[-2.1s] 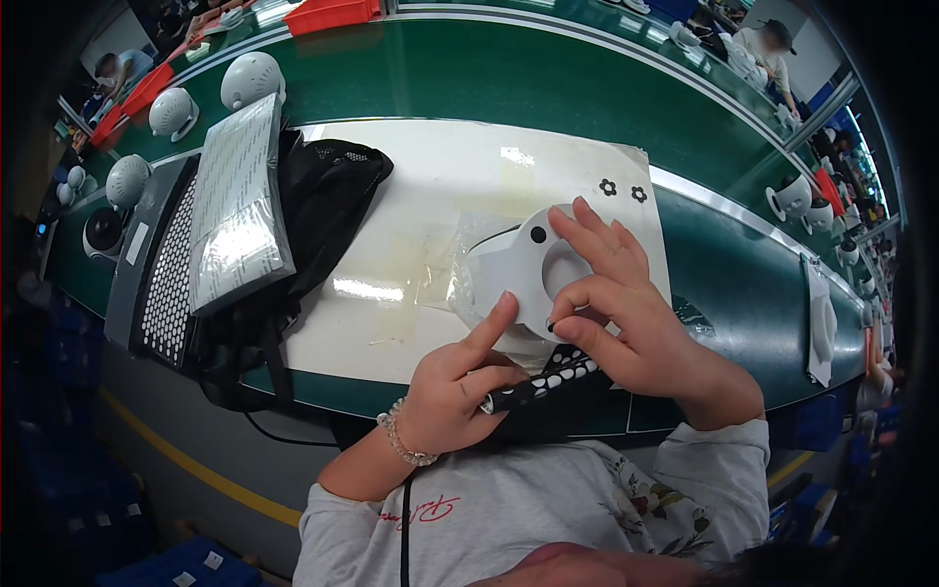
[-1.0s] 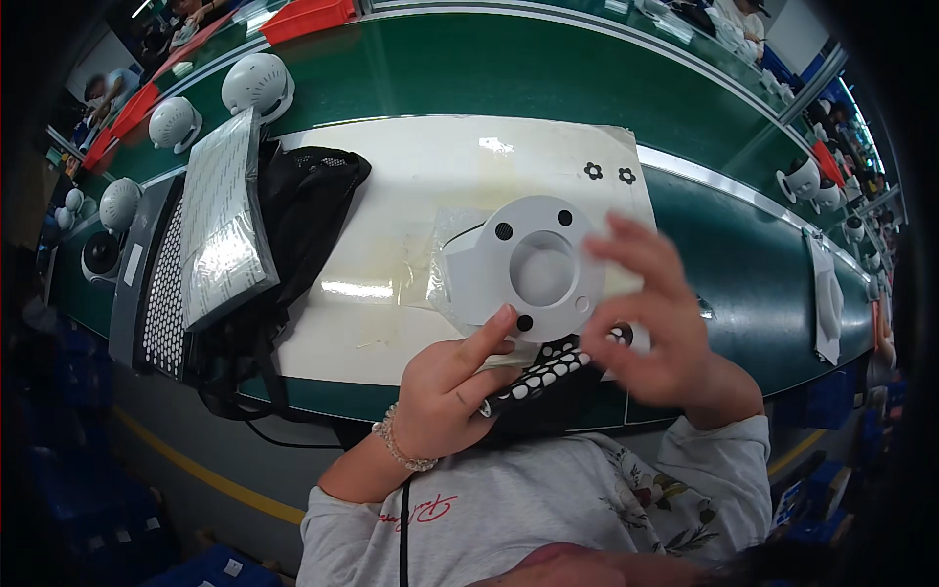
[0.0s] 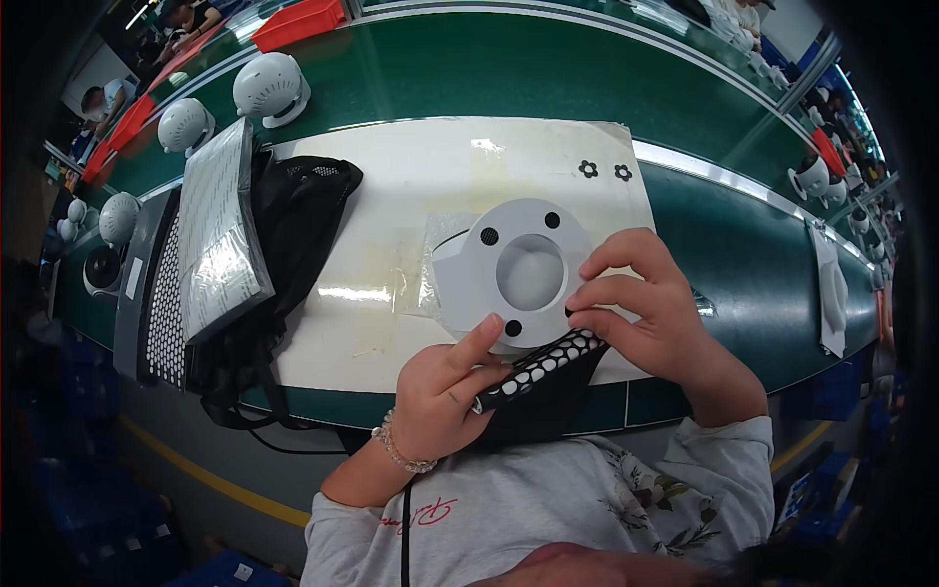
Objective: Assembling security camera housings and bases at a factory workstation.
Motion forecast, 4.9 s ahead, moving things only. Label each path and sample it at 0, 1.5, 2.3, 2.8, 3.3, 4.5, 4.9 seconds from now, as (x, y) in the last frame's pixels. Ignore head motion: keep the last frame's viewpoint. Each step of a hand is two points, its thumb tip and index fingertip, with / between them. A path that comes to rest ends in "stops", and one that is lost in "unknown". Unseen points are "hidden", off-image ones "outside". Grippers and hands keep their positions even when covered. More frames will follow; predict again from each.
white security camera: (514, 274) (512, 278) (633, 72) (765, 154) stops
white security camera: (270, 88) (270, 88) (270, 88) (270, 88) (380, 38) (491, 288) (491, 288)
black sheet of adhesive foot pads: (543, 384) (536, 388) (545, 382) (498, 382) (472, 384) (481, 430) (481, 422)
left hand: (485, 391)/(501, 371) (478, 382)/(499, 361) (495, 400)/(493, 361) (450, 387)/(445, 371) (429, 384)/(418, 374) (477, 406)/(475, 391) (475, 406)/(470, 384)
right hand: (582, 324)/(584, 303) (582, 333)/(574, 308) (647, 115)/(643, 105) (556, 93)/(556, 87) (395, 100)/(410, 73) (486, 421)/(477, 400) (491, 417)/(485, 400)

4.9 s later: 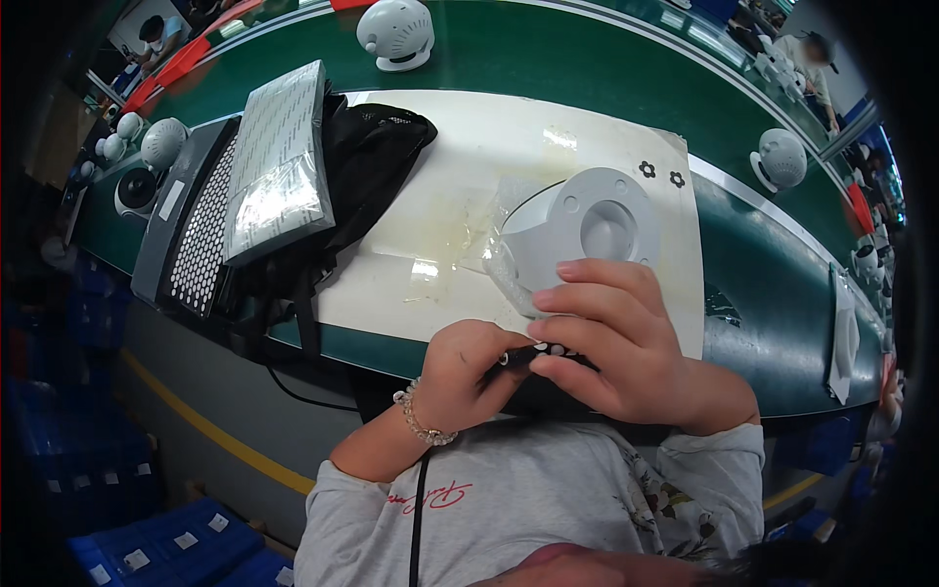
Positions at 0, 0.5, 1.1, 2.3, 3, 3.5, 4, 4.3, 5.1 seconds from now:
white security camera: (581, 232) (581, 232) (581, 232) (594, 224) (565, 226) (580, 226) (585, 227) (599, 230) (605, 229)
black sheet of adhesive foot pads: (537, 376) (530, 380) (546, 369) (601, 357) (601, 358) (598, 361) (582, 364) (575, 364) (592, 357)
left hand: (525, 364)/(528, 339) (532, 361)/(512, 349) (531, 353)/(475, 361) (561, 356)/(540, 329) (561, 356)/(534, 333) (562, 357)/(527, 337) (564, 353)/(525, 331) (560, 352)/(522, 333) (560, 344)/(514, 335)
right hand: (553, 367)/(556, 346) (556, 381)/(575, 371) (571, 371)/(592, 363) (635, 199)/(649, 103) (591, 221)/(573, 124) (627, 272)/(624, 234) (609, 320)/(616, 306) (610, 350)/(614, 324) (644, 289)/(650, 279)

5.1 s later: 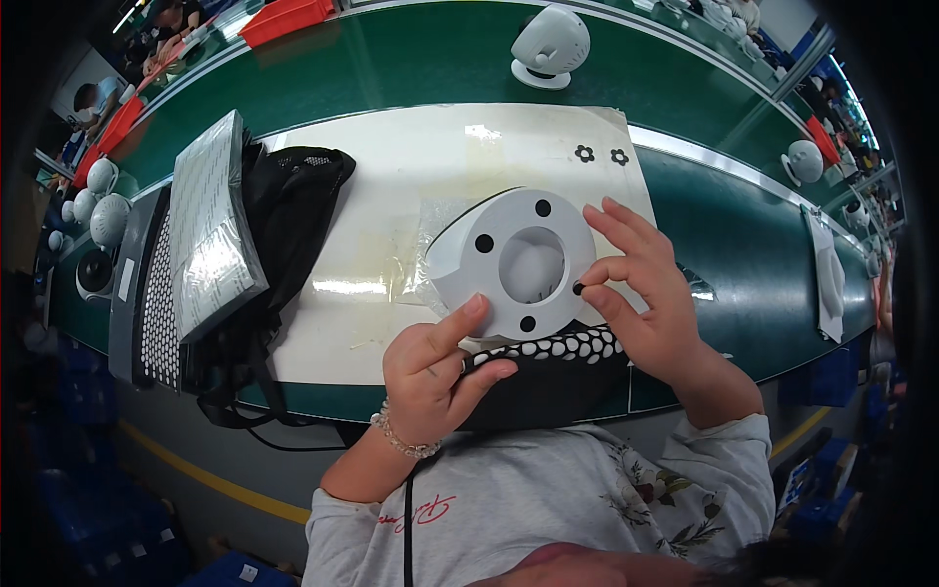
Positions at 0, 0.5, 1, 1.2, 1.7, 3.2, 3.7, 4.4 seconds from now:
white security camera: (512, 264) (511, 257) (503, 18) (511, 25) stops
white security camera: (550, 47) (550, 47) (550, 47) (550, 47) (636, 66) (517, 258) stops
black sheet of adhesive foot pads: (546, 376) (553, 371) (535, 381) (532, 380) (540, 389) (506, 377) (501, 386) (519, 378)
left hand: (509, 369)/(459, 368) (505, 383)/(462, 366) (486, 390)/(452, 374) (483, 400)/(457, 371) (492, 407)/(495, 358) (460, 369)/(429, 368) (461, 372)/(431, 375) (483, 364)/(466, 359)
right hand: (589, 297)/(595, 285) (583, 277)/(561, 251) (509, 86)/(507, 79) (503, 94)/(515, 95) (635, 74)/(640, 60) (593, 327)/(593, 291) (581, 328)/(602, 321) (589, 237)/(628, 158)

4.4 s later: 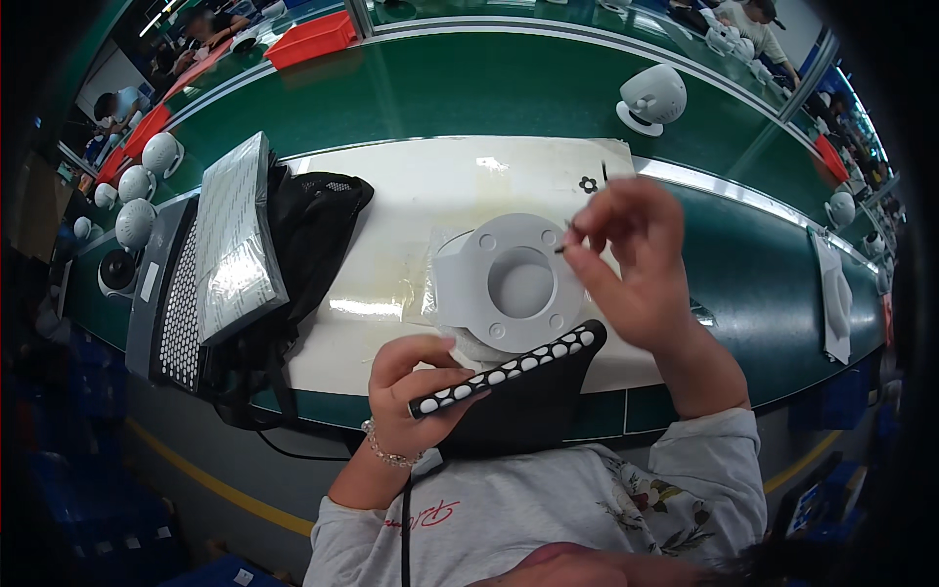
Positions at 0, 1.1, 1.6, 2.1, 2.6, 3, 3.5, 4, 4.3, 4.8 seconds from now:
white security camera: (508, 283) (490, 287) (488, 293) (477, 298) (490, 291) (500, 289) (505, 290) (535, 253) (624, 94) (649, 108)
black sheet of adhesive foot pads: (514, 393) (519, 394) (515, 396) (511, 402) (507, 406) (521, 404) (515, 398) (518, 404) (506, 403) (494, 402)
left hand: (481, 380)/(464, 374) (488, 393)/(475, 374) (490, 392)/(475, 376) (491, 395)/(476, 379) (489, 391)/(473, 374) (486, 402)/(470, 383) (485, 396)/(475, 377) (478, 407)/(460, 395) (472, 409)/(452, 393) (458, 398)/(444, 388)
right hand: (577, 264)/(604, 192) (506, 244)/(492, 151) (540, 281)/(515, 235) (520, 335)/(526, 329) (541, 387)/(537, 359) (580, 327)/(581, 320) (572, 396)/(587, 329) (620, 219)/(595, 221) (626, 118)/(625, 113) (606, 144)/(594, 138)

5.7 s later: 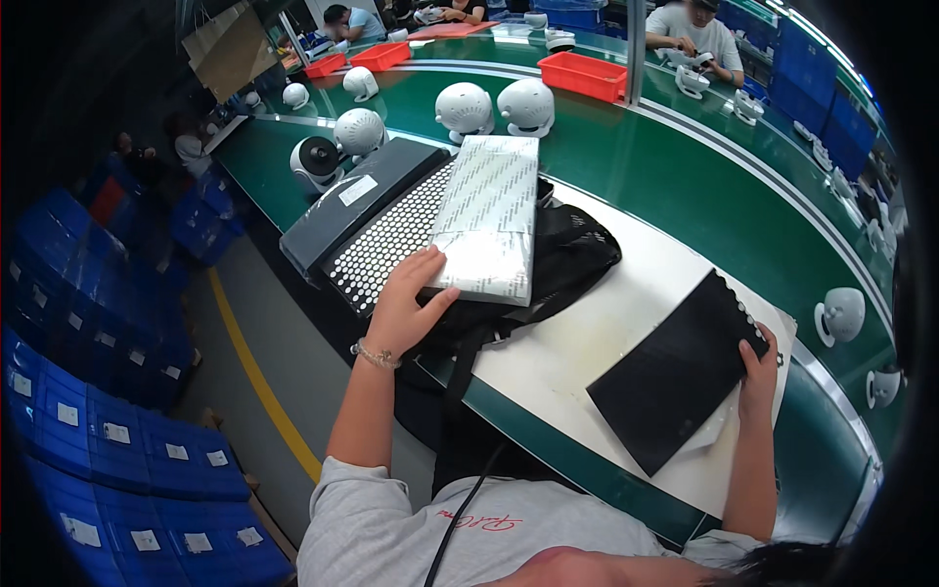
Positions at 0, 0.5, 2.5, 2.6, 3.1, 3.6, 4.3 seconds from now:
black sheet of adhesive foot pads: (682, 371) (694, 387) (698, 412) (699, 411) (703, 410) (707, 405) hidden
plastic-wrapped pack of adhesive sheets: (489, 217) (490, 235) (477, 261) (478, 261) (478, 261) (481, 260) (486, 261)
left hand: (454, 292)/(443, 261) (457, 315)/(446, 286) (468, 302)/(476, 269) (467, 299)/(475, 266) (460, 287)/(473, 259) (460, 353)/(436, 296) (447, 333)/(443, 301)
right hand: (745, 342)/(754, 321) (753, 346)/(761, 331) (759, 355)/(769, 340) stops

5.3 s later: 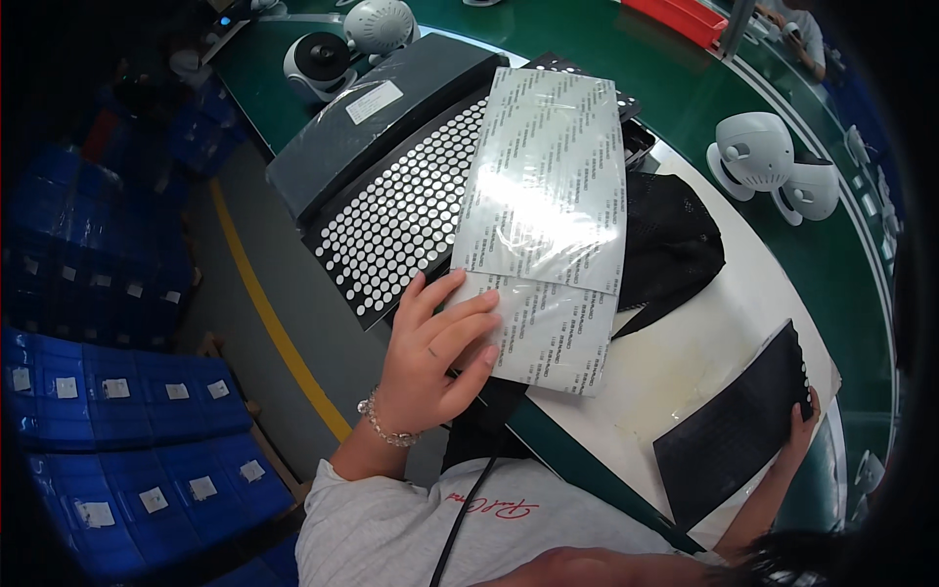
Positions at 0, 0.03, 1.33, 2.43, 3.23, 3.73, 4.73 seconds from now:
white security camera: (810, 191) (810, 191) (810, 191) (810, 191) (810, 191) (878, 339) (736, 459)
white security camera: (751, 154) (751, 154) (751, 154) (751, 154) (751, 154) (751, 154) (848, 323)
black sheet of adhesive foot pads: (731, 429) (729, 429) (726, 423) (710, 414) (687, 450) (685, 457) (643, 522)
left hand: (484, 346)/(495, 324) (486, 345)/(496, 320) (513, 390)/(540, 360) (564, 356)/(571, 349) (671, 415)/(689, 374) (655, 433)/(666, 397) (603, 518)/(620, 497)
right hand: (799, 404)/(809, 386) (799, 405)/(808, 386) (798, 401)/(808, 381) (789, 408)/(804, 385) (810, 370)/(804, 354) (851, 329)/(861, 326) (815, 336)/(826, 327)

